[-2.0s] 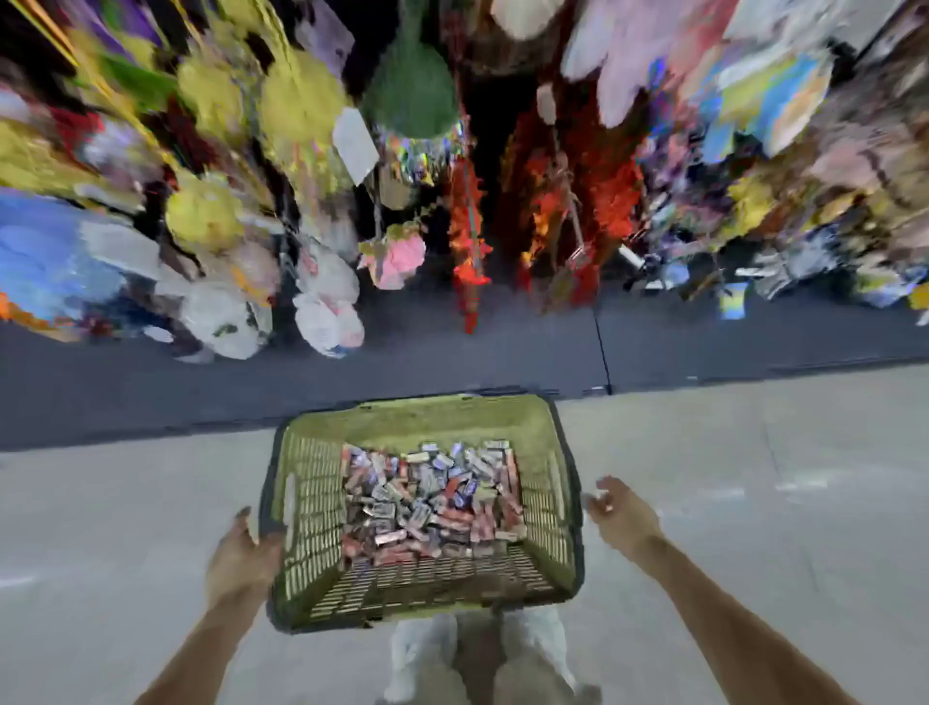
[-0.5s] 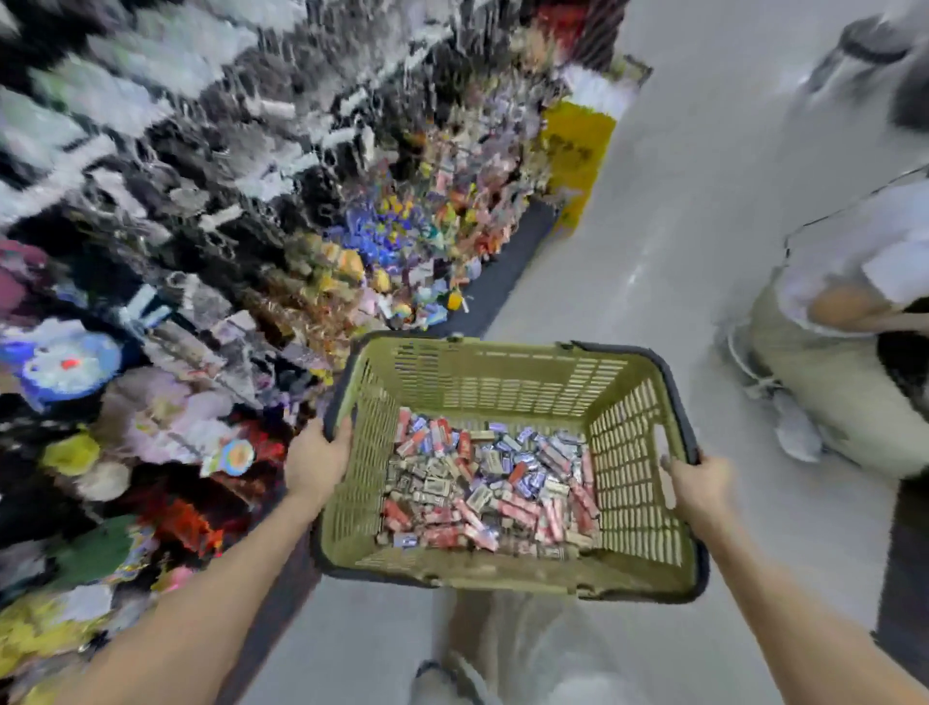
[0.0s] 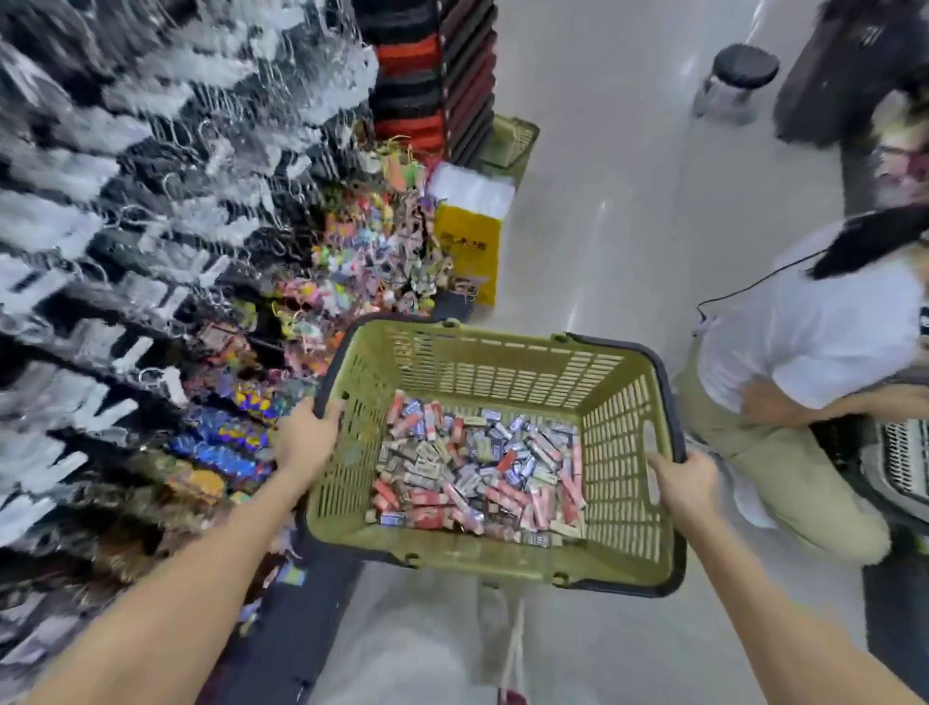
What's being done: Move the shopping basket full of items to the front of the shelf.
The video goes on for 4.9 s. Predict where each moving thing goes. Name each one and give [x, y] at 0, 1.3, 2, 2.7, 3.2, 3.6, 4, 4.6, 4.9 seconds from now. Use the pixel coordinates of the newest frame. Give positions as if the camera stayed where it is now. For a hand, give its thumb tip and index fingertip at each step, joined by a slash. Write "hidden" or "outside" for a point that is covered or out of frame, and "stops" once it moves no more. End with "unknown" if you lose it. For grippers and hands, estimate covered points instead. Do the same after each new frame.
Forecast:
green shopping basket with erasers: [491, 455] [693, 35] outside outside outside outside outside [877, 28] [854, 53]
left hand: [334, 399]/[324, 408] outside/[600, 11] outside outside outside outside outside outside [882, 1]/[874, 6]
right hand: [648, 453]/[653, 461] [792, 40]/[796, 34] outside outside outside outside outside [908, 35]/[910, 38] [879, 60]/[880, 62]

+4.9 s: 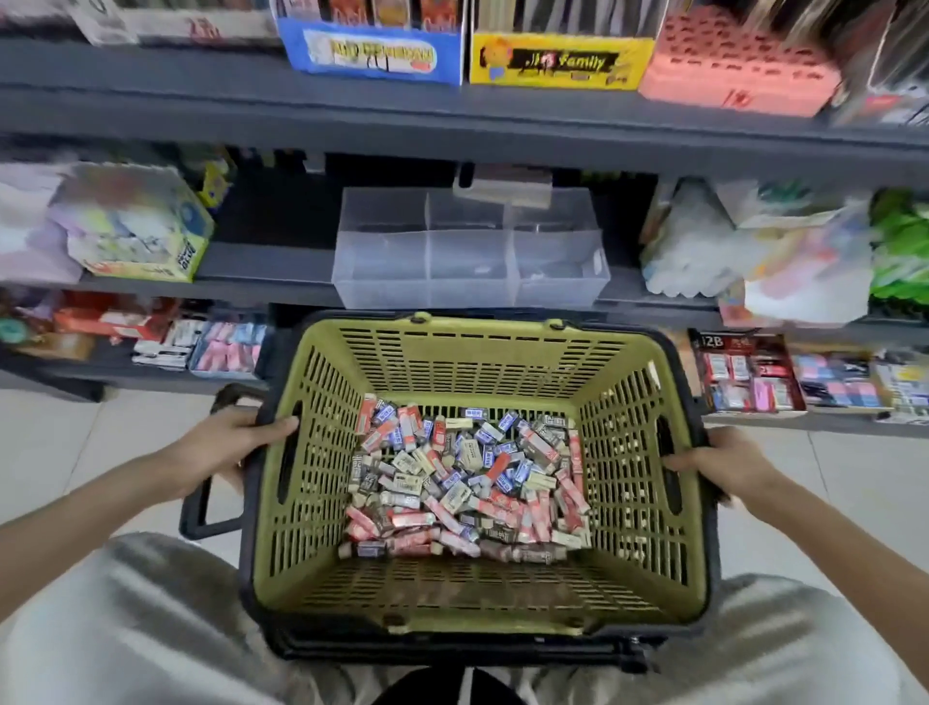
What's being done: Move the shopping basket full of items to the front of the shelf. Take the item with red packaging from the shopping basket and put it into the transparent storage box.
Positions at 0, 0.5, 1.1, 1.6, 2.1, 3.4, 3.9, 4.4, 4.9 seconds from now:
green shopping basket with erasers: [479, 477] [472, 496] [464, 517] [469, 491] stops
bunch of red erasers: hidden hidden hidden hidden [470, 448] [468, 470] [446, 449] [444, 450] [444, 438]
left hand: [300, 421]/[299, 436] [310, 357]/[284, 345] [294, 394]/[284, 340] [385, 378]/[383, 363] [483, 433]/[480, 430] [496, 479]/[491, 442] [472, 451]/[464, 431] [471, 451]/[458, 425] [476, 446]/[462, 411]
right hand: [662, 465]/[671, 461] [638, 401]/[657, 409] [521, 481]/[520, 467] [492, 513]/[499, 493] [514, 471]/[530, 476] [537, 494]/[525, 481] [499, 496]/[508, 496] [500, 524]/[502, 497] [495, 467]/[491, 466]

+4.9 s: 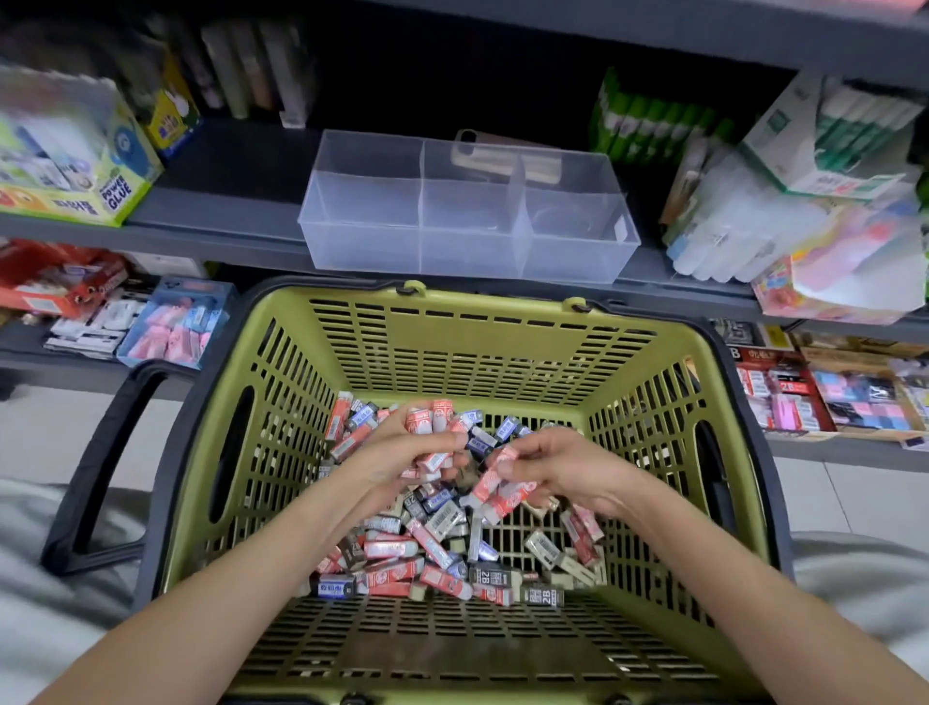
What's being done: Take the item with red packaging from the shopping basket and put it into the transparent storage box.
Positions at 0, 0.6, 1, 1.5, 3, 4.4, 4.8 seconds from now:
bunch of red erasers: [431, 438] [413, 351] [404, 273] [252, 174] [310, 171] [316, 168] [318, 168]
red and white eraser: hidden hidden [481, 250] [518, 237] [442, 231] [431, 218] [431, 218]
red and white eraser: hidden hidden hidden hidden hidden [466, 212] [451, 231]
left hand: [472, 446]/[454, 407] [447, 371]/[450, 322] [440, 287]/[421, 240] [295, 174]/[244, 139] [354, 189]/[314, 134] [353, 147]/[331, 133] [345, 149]/[333, 132]
right hand: [496, 474]/[490, 475] [469, 335]/[463, 310] [497, 223]/[493, 213] [508, 226]/[524, 212] [448, 216]/[453, 223] [471, 217]/[484, 208] [457, 217]/[474, 231]

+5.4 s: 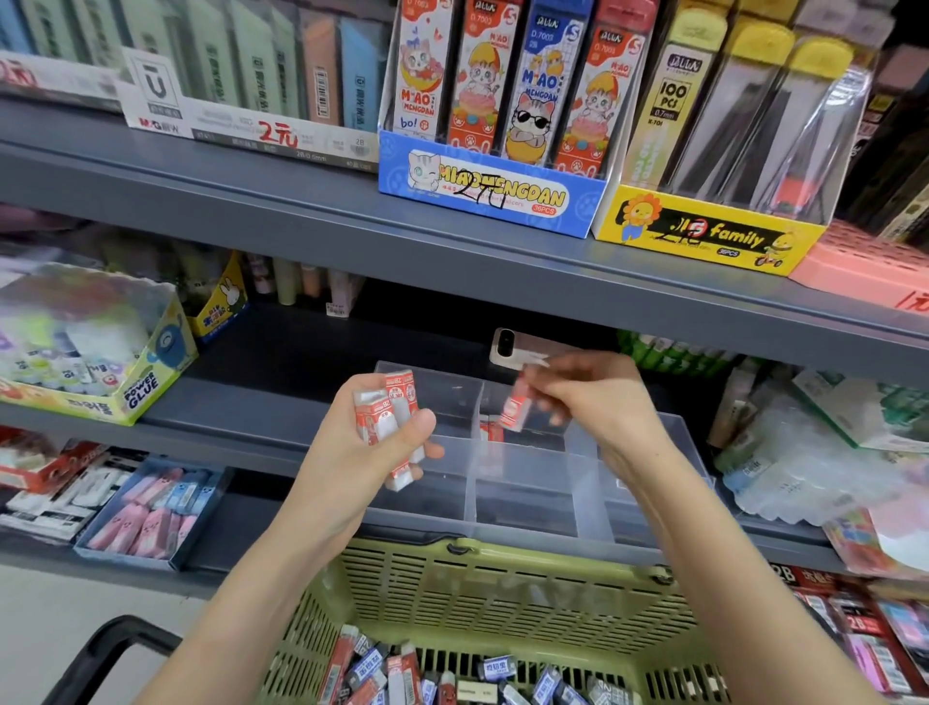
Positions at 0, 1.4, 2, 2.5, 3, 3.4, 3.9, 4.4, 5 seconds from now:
red and white eraser: [517, 403] [511, 447] stops
red and white eraser: hidden [539, 415] [526, 449] stops
red and white eraser: hidden hidden hidden [431, 448] [554, 432] [543, 444] [542, 448] stops
red and white eraser: hidden hidden hidden [397, 447] [399, 450] [400, 451] [423, 445] [553, 404] [565, 455]
red and white eraser: hidden hidden hidden [375, 444] [379, 446] [381, 447] [401, 447] [404, 458] [440, 440]
left hand: [433, 420]/[412, 384] [442, 427]/[414, 392] [408, 417]/[413, 386] [438, 436]/[428, 398] [423, 404]/[429, 407] [425, 411]/[432, 408] [435, 419]/[443, 403] [433, 407]/[434, 427] [447, 414]/[461, 402]
right hand: [521, 376]/[523, 380] [528, 408]/[543, 424] [524, 436]/[541, 427] [428, 411]/[419, 411] [553, 420]/[569, 414] [537, 426]/[552, 430] [513, 396]/[512, 413] [564, 376]/[566, 372] [558, 414]/[555, 413]

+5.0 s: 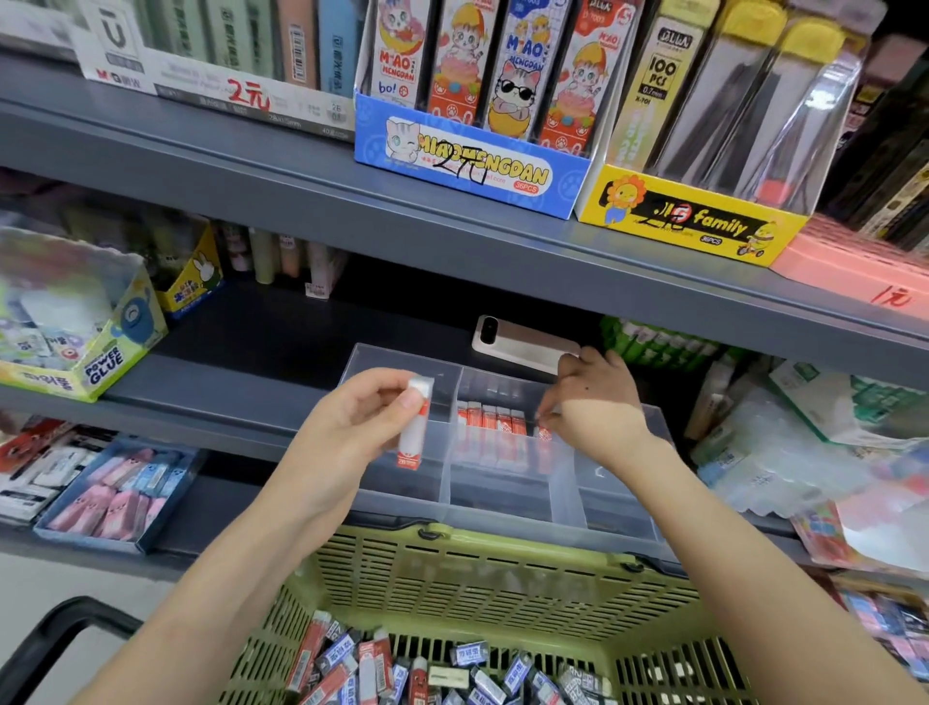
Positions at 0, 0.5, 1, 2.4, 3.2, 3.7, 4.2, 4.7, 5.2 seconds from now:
red and white eraser: [543, 443] hidden hidden hidden hidden hidden hidden hidden [520, 448]
red and white eraser: [414, 423] [524, 426] [548, 412] [528, 419] [530, 427] [526, 437] [531, 436] [533, 444] [533, 444]
left hand: [421, 397]/[437, 386] [537, 395]/[511, 391] [529, 462]/[546, 432] [521, 446]/[529, 426] [518, 448]/[522, 425] [518, 444]/[530, 417] [529, 456]/[535, 427] [528, 447]/[524, 425] [407, 628]/[406, 616]
right hand: [538, 402]/[535, 402] [530, 414]/[522, 383] [551, 394]/[559, 387] [527, 386]/[525, 380] [528, 395]/[529, 391] [518, 396]/[516, 406] [552, 402]/[544, 384] [562, 418]/[556, 397] outside

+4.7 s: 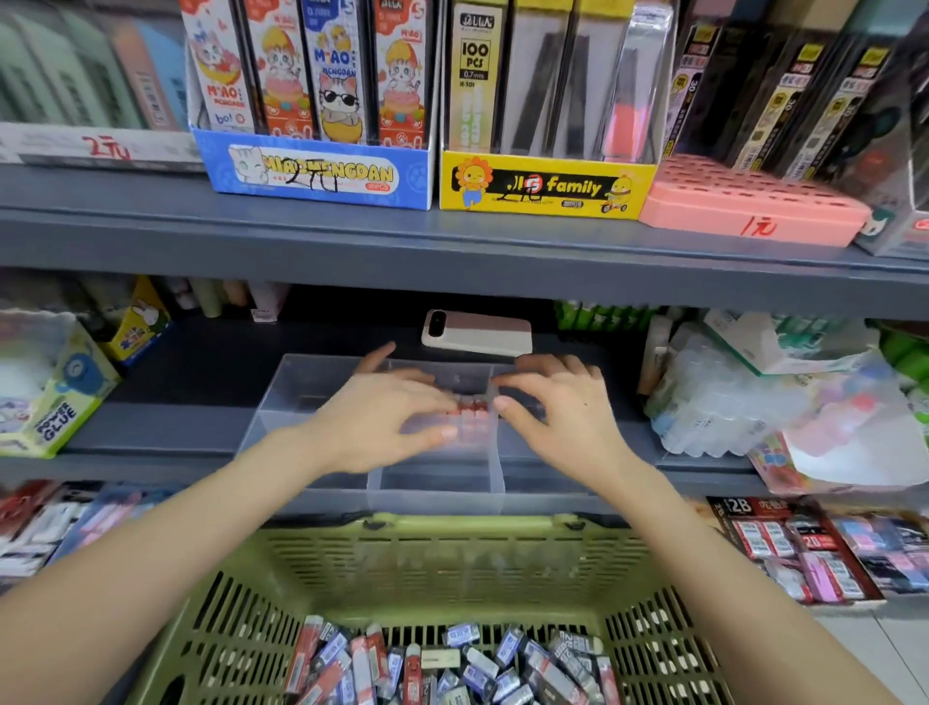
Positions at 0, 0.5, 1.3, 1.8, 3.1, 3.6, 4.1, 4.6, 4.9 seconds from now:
bunch of red erasers: hidden hidden outside outside [264, 697] [270, 690] [271, 693] [309, 676] [326, 614]
bunch of red erasers: hidden hidden hidden hidden outside outside outside [386, 664] [371, 605]
left hand: [459, 426]/[465, 406] [347, 612]/[355, 601] [410, 690]/[401, 672] outside [307, 622]/[292, 646] [311, 626]/[302, 637] [313, 637]/[308, 630] [356, 622]/[376, 603] [359, 557]/[359, 537]
right hand: [494, 394]/[491, 374] [555, 666]/[576, 686] outside outside outside outside outside [355, 666]/[343, 671] [342, 636]/[313, 625]

